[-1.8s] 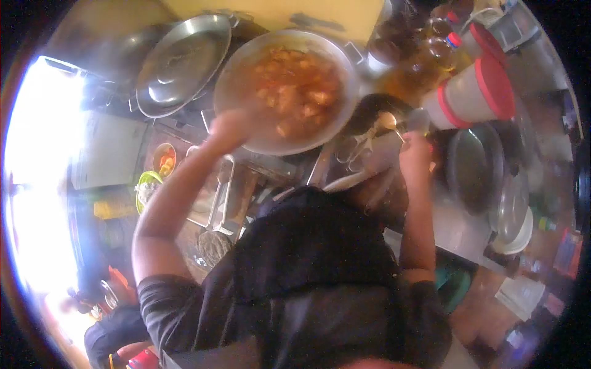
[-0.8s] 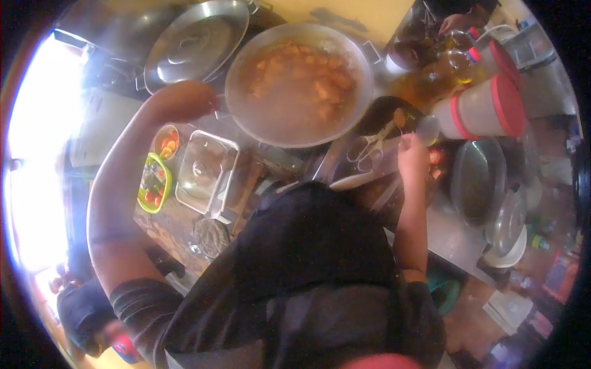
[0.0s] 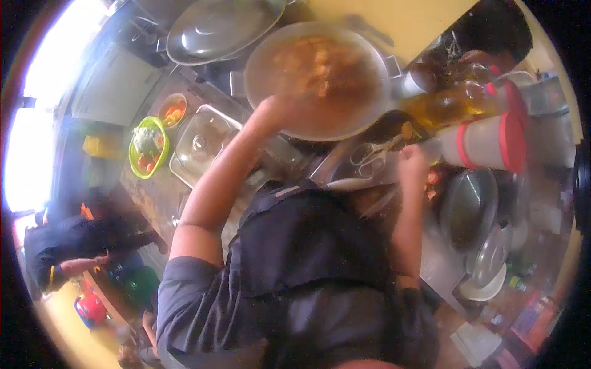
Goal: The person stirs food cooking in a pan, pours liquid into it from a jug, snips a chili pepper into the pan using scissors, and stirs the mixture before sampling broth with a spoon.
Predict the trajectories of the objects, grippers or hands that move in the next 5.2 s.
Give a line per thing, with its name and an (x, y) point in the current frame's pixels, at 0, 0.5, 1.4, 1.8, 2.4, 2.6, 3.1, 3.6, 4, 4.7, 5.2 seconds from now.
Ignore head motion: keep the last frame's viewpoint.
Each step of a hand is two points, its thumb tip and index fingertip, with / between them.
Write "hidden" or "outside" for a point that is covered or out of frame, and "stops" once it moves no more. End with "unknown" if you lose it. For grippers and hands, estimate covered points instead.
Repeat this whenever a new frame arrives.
metal slotted spatula: (300, 92) (288, 113) (266, 157) stops
translucent plastic jug: hidden hidden hidden hidden (359, 205) (359, 205) (359, 205) (356, 202) (352, 226) (323, 353) outside
white jug cap: hidden hidden hidden hidden hidden hidden hidden (373, 199) (368, 221) (331, 340) (341, 368)
left hand: (298, 117)/(300, 102) (250, 123)/(251, 117) (210, 240)/(193, 232) (279, 306)/(277, 307) (295, 320)/(293, 320) (293, 315)/(292, 312) (320, 322)/(317, 320) (323, 319)/(322, 318) (317, 316)/(314, 314) (327, 345)/(329, 338) outside/(349, 368)
right hand: (402, 152)/(405, 150) (392, 144)/(397, 143) (274, 179)/(273, 174) (245, 269)/(241, 265) (330, 252)/(330, 246) (342, 254)/(343, 249) (358, 223)/(362, 221) (361, 206)/(363, 201) (363, 230)/(365, 226) (332, 341)/(335, 329) (355, 359)/(357, 341)

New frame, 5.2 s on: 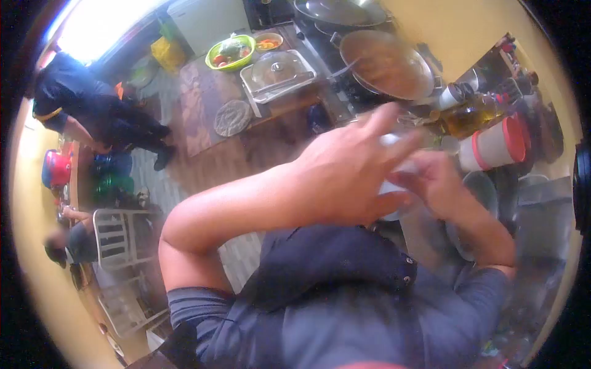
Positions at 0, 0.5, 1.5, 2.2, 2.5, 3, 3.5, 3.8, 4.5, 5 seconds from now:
metal slotted spatula: (345, 69) (348, 61) (351, 47) (351, 50) (351, 50) (351, 49) (357, 55) (361, 60) (349, 61) (349, 61)
translucent plastic jug: (395, 184) (425, 108) (427, 70) (424, 68) (424, 71) (424, 71) (429, 70) (440, 79) (402, 132) (322, 197)
left hand: (381, 176)/(399, 146) (380, 44)/(382, 31) (333, 50)/(333, 53) (330, 53)/(331, 57) (331, 53)/(331, 57) (331, 52)/(332, 56) (333, 60)/(338, 57) (337, 63)/(346, 58) (405, 105)/(416, 77) (312, 181)/(310, 165)
right hand: (393, 180)/(392, 171) (433, 96)/(430, 102) (420, 56)/(432, 66) (412, 54)/(425, 65) (413, 58)/(426, 68) (410, 57)/(426, 68) (424, 51)/(436, 64) (448, 60)/(456, 79) (406, 116)/(405, 112) (317, 177)/(321, 171)

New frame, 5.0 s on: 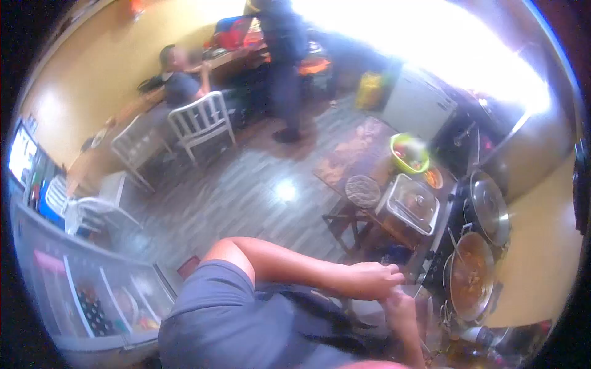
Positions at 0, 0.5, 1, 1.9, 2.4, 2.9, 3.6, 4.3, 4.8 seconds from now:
translucent plastic jug: (374, 309) (259, 311) (205, 298) (336, 328) (345, 331) (347, 327) hidden hidden hidden
lime green plastic basket: (409, 153) (409, 153) (409, 153) (409, 153) (409, 153) (409, 153) (409, 153) (407, 157) (378, 148)
left hand: (379, 295)/(391, 287) (276, 299)/(276, 291) (218, 288)/(220, 276) (238, 283)/(240, 275) (247, 286)/(244, 282) (271, 279)/(266, 276) (359, 165)/(357, 167) (388, 154)/(386, 156) (354, 153)/(352, 155)
right hand: (381, 296)/(384, 295) (277, 297)/(284, 290) (218, 290)/(230, 290) (330, 330)/(330, 335) (333, 337)/(332, 341) (314, 291)/(316, 289) (381, 188)/(380, 189) (396, 159)/(395, 161) (385, 156)/(389, 153)

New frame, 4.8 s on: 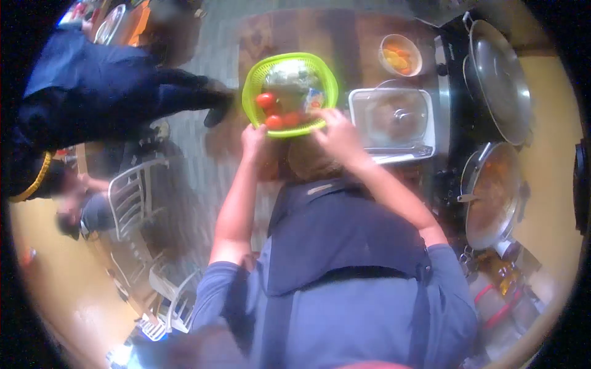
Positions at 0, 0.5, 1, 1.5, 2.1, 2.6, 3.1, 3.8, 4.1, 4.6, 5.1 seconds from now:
lime green plastic basket: (290, 95) (287, 120) stops
clear plastic bag of vegetables: (290, 81) (271, 129) (265, 128) (291, 113) stops
left hand: (265, 125)/(264, 124) (269, 154)/(271, 153) (266, 156)/(270, 156) (277, 242)/(276, 242) (286, 272)/(286, 271) (265, 279)/(266, 280) (199, 243)/(202, 244) (98, 186)/(100, 184) (94, 172)/(96, 170) (87, 135)/(90, 135) (83, 113)/(86, 115)
right hand: (312, 130)/(314, 115) (278, 144)/(277, 142) (274, 148)/(275, 142) (284, 217)/(281, 211) (254, 242)/(255, 235) (237, 212)/(243, 205) (181, 165)/(186, 159) (99, 159)/(103, 155) (97, 132)/(100, 128) (76, 80)/(77, 78) (75, 67)/(74, 69)

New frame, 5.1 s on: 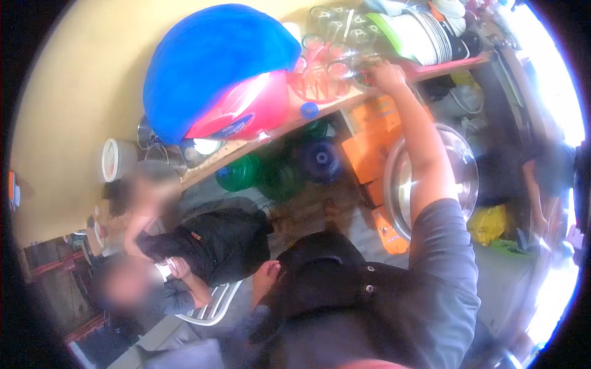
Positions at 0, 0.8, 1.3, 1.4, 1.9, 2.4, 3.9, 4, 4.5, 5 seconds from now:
red chili pepper: hidden hidden hidden hidden (368, 68) hidden outside outside outside outside
left hand: (277, 265)/(276, 263) (280, 253)/(278, 252) (279, 252)/(278, 253) (279, 252)/(278, 253) (278, 253)/(276, 254) (276, 255)/(275, 256) outside outside outside outside
right hand: (374, 81)/(368, 75) (370, 58)/(371, 57) (374, 49)/(367, 51) (376, 50)/(371, 52) (370, 81)/(371, 80) (358, 79)/(363, 80) outside outside outside outside

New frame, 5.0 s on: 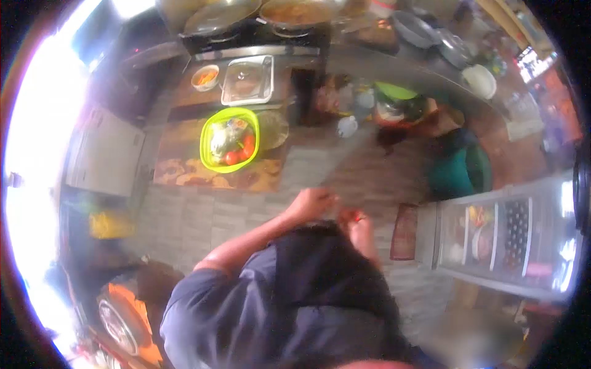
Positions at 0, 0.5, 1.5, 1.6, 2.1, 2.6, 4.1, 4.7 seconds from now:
red chili pepper: (355, 218) (389, 119) (375, 34) (376, 27) (358, 2) (345, 9) (316, 2) (318, 4)
kitchen scissors: hidden hidden (344, 22) (341, 21) (338, 21) (324, 15) (319, 8) (318, 6)
left hand: (332, 200)/(331, 197) (337, 112)/(332, 113) (352, 23)/(346, 19) (353, 20)/(347, 17) (340, 22)/(335, 20) (333, 16)/(324, 18) (327, 9)/(324, 11) (325, 8)/(322, 10)
right hand: (343, 216)/(342, 217) (394, 120)/(390, 122) (376, 35)/(375, 38) (378, 28)/(375, 31) (360, 3)/(359, 5) (348, 9)/(348, 10) (318, 1)/(320, 5) (314, 3)/(316, 5)

